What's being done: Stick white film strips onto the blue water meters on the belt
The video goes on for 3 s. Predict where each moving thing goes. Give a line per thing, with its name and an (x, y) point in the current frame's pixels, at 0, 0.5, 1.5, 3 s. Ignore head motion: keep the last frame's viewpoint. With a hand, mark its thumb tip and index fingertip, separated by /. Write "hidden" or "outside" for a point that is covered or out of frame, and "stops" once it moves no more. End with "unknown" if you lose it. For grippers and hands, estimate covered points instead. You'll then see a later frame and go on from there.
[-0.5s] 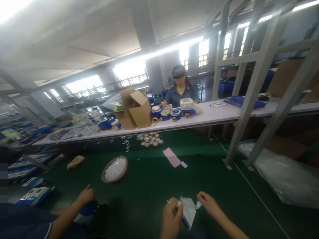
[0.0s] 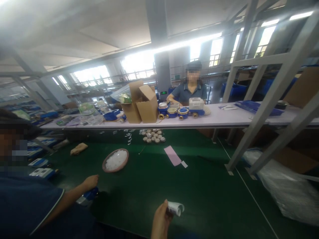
white film backing sheet: (186, 211) (184, 211) (185, 208) (187, 205)

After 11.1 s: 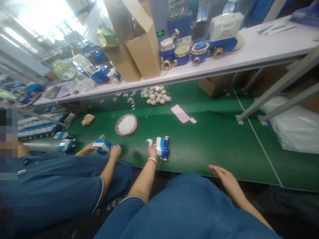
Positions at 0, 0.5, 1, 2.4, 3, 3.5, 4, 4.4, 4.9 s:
white film backing sheet: (150, 142) (173, 137) hidden (198, 143) (184, 143) (186, 144) stops
blue and white water meter: (162, 147) (181, 146) (211, 142) (217, 140) (204, 143) stops
left hand: (156, 144)/(155, 143) (181, 144)/(177, 140) unknown
right hand: (215, 169)/(210, 167) (205, 167)/(202, 166) (218, 145)/(213, 144) (209, 144)/(205, 141) (210, 138)/(209, 141) (207, 140)/(205, 140) (207, 139)/(205, 140) (207, 140)/(206, 141) (208, 142)/(206, 138)

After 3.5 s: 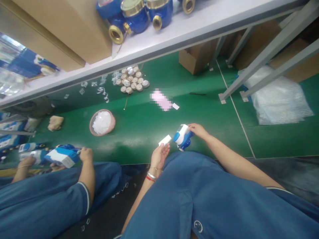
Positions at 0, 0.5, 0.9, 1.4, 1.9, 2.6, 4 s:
white film backing sheet: (165, 141) (165, 140) (165, 140) (166, 141) (167, 141) (176, 144) (177, 139)
blue and white water meter: (182, 137) (182, 137) (182, 137) (182, 138) (186, 135) (199, 140) hidden
left hand: (164, 144)/(166, 144) (164, 144)/(166, 144) (164, 144)/(166, 144) (165, 145)/(167, 144) (166, 146)/(167, 145) (175, 148)/(176, 147) (174, 142)/(178, 142)
right hand: (189, 129)/(188, 129) (189, 128)/(188, 128) (189, 128)/(188, 130) (189, 131)/(188, 128) (180, 146)/(177, 137) (209, 141)/(204, 138) unknown

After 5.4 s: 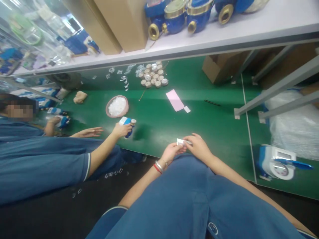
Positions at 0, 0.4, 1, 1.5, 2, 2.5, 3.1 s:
white film backing sheet: (180, 142) (179, 141) (136, 130) (152, 128) (173, 130) stops
blue and white water meter: (127, 126) (127, 126) (146, 132) (156, 132) (173, 132) (176, 132) (176, 132)
small translucent film strip: hidden hidden (189, 136) (182, 137) hidden hidden hidden
left hand: (183, 146)/(185, 146) (181, 144)/(184, 146) (146, 135)/(142, 133) (159, 135)/(156, 130) (179, 140)/(176, 134) stops
right hand: (185, 143)/(183, 142) (184, 142)/(182, 143) (195, 136)/(193, 138) (186, 135)/(185, 137) (187, 136)/(186, 138) (186, 134)/(186, 136) (186, 134)/(185, 135)

